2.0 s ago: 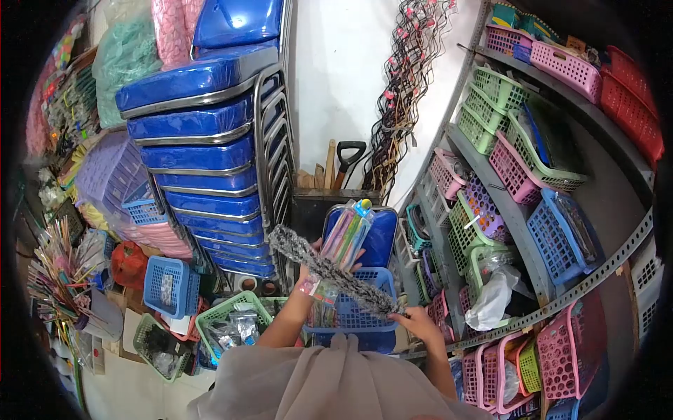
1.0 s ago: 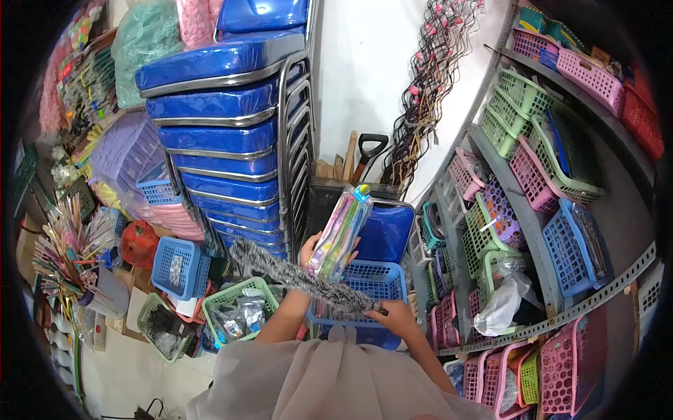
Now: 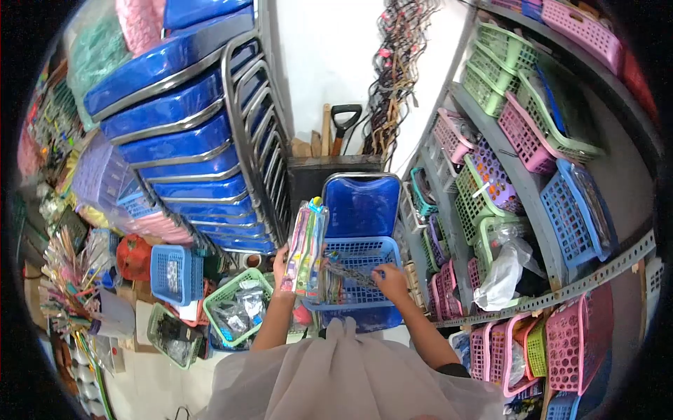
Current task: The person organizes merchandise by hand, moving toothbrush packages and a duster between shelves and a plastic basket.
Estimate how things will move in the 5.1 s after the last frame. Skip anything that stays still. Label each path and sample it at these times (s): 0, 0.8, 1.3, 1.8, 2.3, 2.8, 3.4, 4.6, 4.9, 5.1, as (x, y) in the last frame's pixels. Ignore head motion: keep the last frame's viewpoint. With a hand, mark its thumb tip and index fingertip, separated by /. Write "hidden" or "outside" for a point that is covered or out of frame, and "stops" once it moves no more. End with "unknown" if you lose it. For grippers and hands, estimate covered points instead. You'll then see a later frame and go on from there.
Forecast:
gray fluffy duster: (352, 275) hidden hidden hidden hidden hidden (385, 269) (348, 273) (350, 272) (357, 257)
toothbrush pack with yellow-blue tab: (305, 249) (499, 257) (610, 167) (605, 199) (600, 201) hidden hidden hidden hidden hidden
left hand: (286, 245)/(309, 235) (473, 260)/(481, 254) (574, 209)/(586, 195) (569, 212)/(582, 193) (570, 212)/(583, 193) (567, 213)/(579, 192) (391, 207)/(391, 194) (339, 297)/(324, 291) (340, 288)/(327, 288) (342, 284)/(331, 282)
right hand: (374, 274)/(379, 269) (502, 281)/(508, 271) (619, 196)/(621, 191) (613, 193)/(617, 191) (597, 210)/(600, 208) (598, 163)/(599, 165) (408, 187)/(414, 187) (379, 293)/(385, 289) (379, 292)/(386, 290) (386, 293)/(394, 293)

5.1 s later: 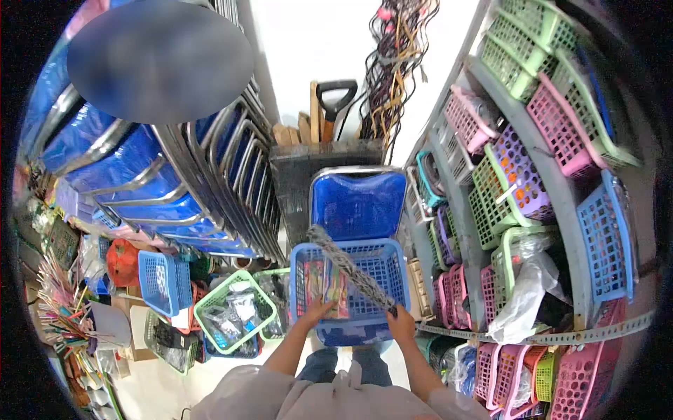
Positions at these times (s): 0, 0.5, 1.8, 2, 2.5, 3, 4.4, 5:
gray fluffy duster: (353, 271) (432, 241) (419, 284) (470, 245) (397, 292) (422, 268) (379, 276) (416, 271)
pink, green and blue toothbrush pack: (334, 287) (363, 254) (418, 275) (410, 283) (405, 267) (412, 279) (375, 277) (357, 306)
left hand: (336, 302)/(324, 295) (353, 300)/(347, 268) (378, 305)/(383, 261) (377, 306)/(381, 262) (369, 301)/(372, 259) (373, 312)/(377, 268) (325, 272)/(359, 266) (346, 270)/(377, 268)
right hand: (387, 313)/(396, 311) (433, 322)/(444, 313) (468, 334)/(479, 325) (475, 325)/(485, 326) (457, 336)/(467, 327) (452, 340)/(462, 339) (420, 343)/(429, 338) (439, 341)/(450, 344)

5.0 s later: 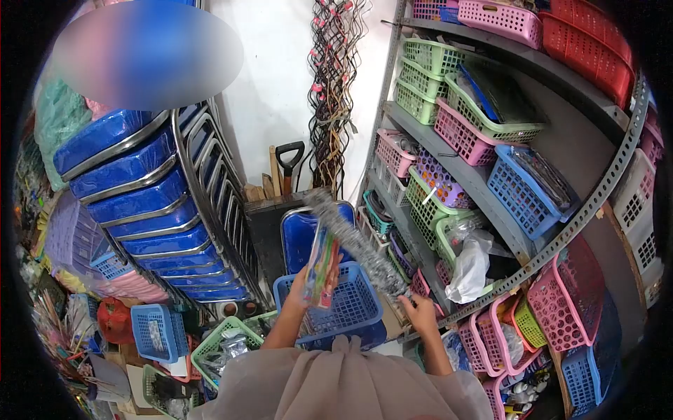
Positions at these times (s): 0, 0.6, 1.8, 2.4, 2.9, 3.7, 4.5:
gray fluffy duster: (360, 247) (359, 256) (431, 307) (422, 339) (401, 372) (413, 363) (380, 286)
pink, green and blue toothbrush pack: (323, 265) (327, 266) (389, 318) (387, 350) (410, 343) (443, 346) (356, 333)
left hand: (314, 257)/(335, 254) (323, 271)/(326, 264) (364, 293)/(401, 309) (367, 329)/(399, 330) (396, 334)/(418, 333) (433, 339)/(458, 334) (342, 320)/(357, 321)
right hand: (398, 300)/(410, 304) (405, 302)/(412, 313) (449, 369)/(455, 372) (445, 395)/(455, 398) (447, 411)/(456, 413) (445, 412)/(457, 411) (409, 349)/(423, 350)

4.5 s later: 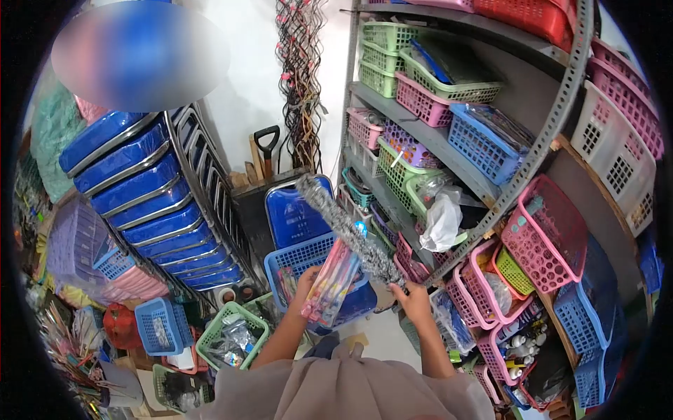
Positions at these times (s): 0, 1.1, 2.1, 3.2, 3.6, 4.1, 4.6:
gray fluffy duster: (351, 233) hidden hidden hidden hidden hidden (324, 244)
pink, green and blue toothbrush pack: (334, 278) (323, 222) (485, 113) (488, 118) (484, 120) stops
left hand: (320, 266)/(335, 267) (316, 215)/(330, 216) (481, 146)/(487, 123) (479, 146)/(486, 125) (479, 146)/(486, 124) (443, 156)/(448, 133) (309, 211)/(306, 201)
right hand: (387, 291)/(402, 293) (344, 228)/(340, 234) (499, 115)/(501, 108) (500, 122)/(500, 114) (493, 129)/(494, 122) (474, 113)/(475, 107) (329, 198)/(330, 197)

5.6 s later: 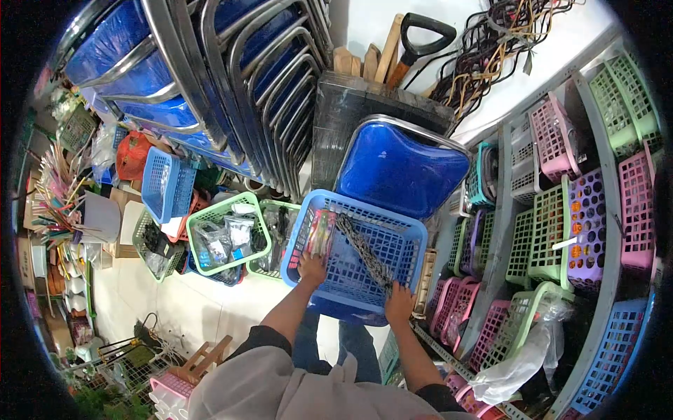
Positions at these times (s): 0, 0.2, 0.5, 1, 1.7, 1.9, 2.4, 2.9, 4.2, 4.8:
gray fluffy duster: (365, 252) (366, 253) (366, 253) (366, 254) (385, 253) (434, 250) (481, 324) (520, 373) outside outside
toothbrush pack with floral end: (319, 239) (319, 240) (321, 242) (323, 245) (330, 231) (361, 221) (441, 283) (467, 341) outside outside
left hand: (323, 266)/(317, 257) (321, 266)/(314, 257) (325, 267)/(309, 250) (326, 269)/(307, 254) (327, 254)/(323, 239) (350, 250)/(353, 231) (400, 311)/(425, 281) (420, 362)/(452, 336) outside outside
right hand: (390, 298)/(395, 283) (389, 298)/(396, 284) (388, 297)/(397, 284) (389, 297)/(397, 284) (389, 304)/(408, 291) (418, 310)/(436, 299) (456, 375)/(471, 365) (471, 415)/(488, 404) outside outside

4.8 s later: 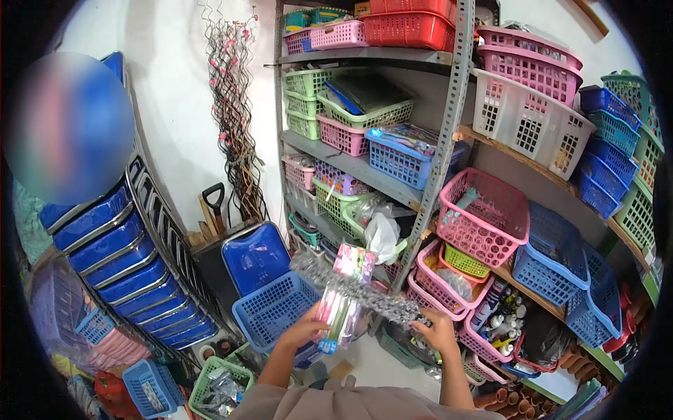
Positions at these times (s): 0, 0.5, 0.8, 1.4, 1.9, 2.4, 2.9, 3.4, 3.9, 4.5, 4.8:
gray fluffy duster: (357, 293) (357, 229) (351, 213) (320, 233) (335, 209) (342, 215) (321, 241) (313, 245) (311, 241) (323, 255) (337, 259)
toothbrush pack with floral end: (344, 296) (334, 261) (326, 243) (315, 233) (315, 246) (324, 238) (324, 237) (313, 233) (303, 229) (324, 231) (339, 242)
left hand: (330, 327)/(331, 299) (325, 281)/(329, 255) (317, 262)/(322, 239) (303, 258)/(306, 236) (300, 261)/(309, 243) (309, 254)/(315, 235) (307, 261)/(313, 243) (286, 246)/(300, 243) (283, 234)/(298, 225) (306, 232)/(324, 225) (321, 243)/(337, 238)
right hand: (410, 324)/(420, 312) (392, 276)/(404, 268) (383, 256)/(394, 250) (367, 257)/(376, 247) (374, 250)/(383, 240) (378, 252)/(387, 244) (365, 265)/(375, 257) (354, 272)/(365, 263) (348, 265)/(360, 260) (369, 275)/(379, 268) (383, 280)/(392, 274)

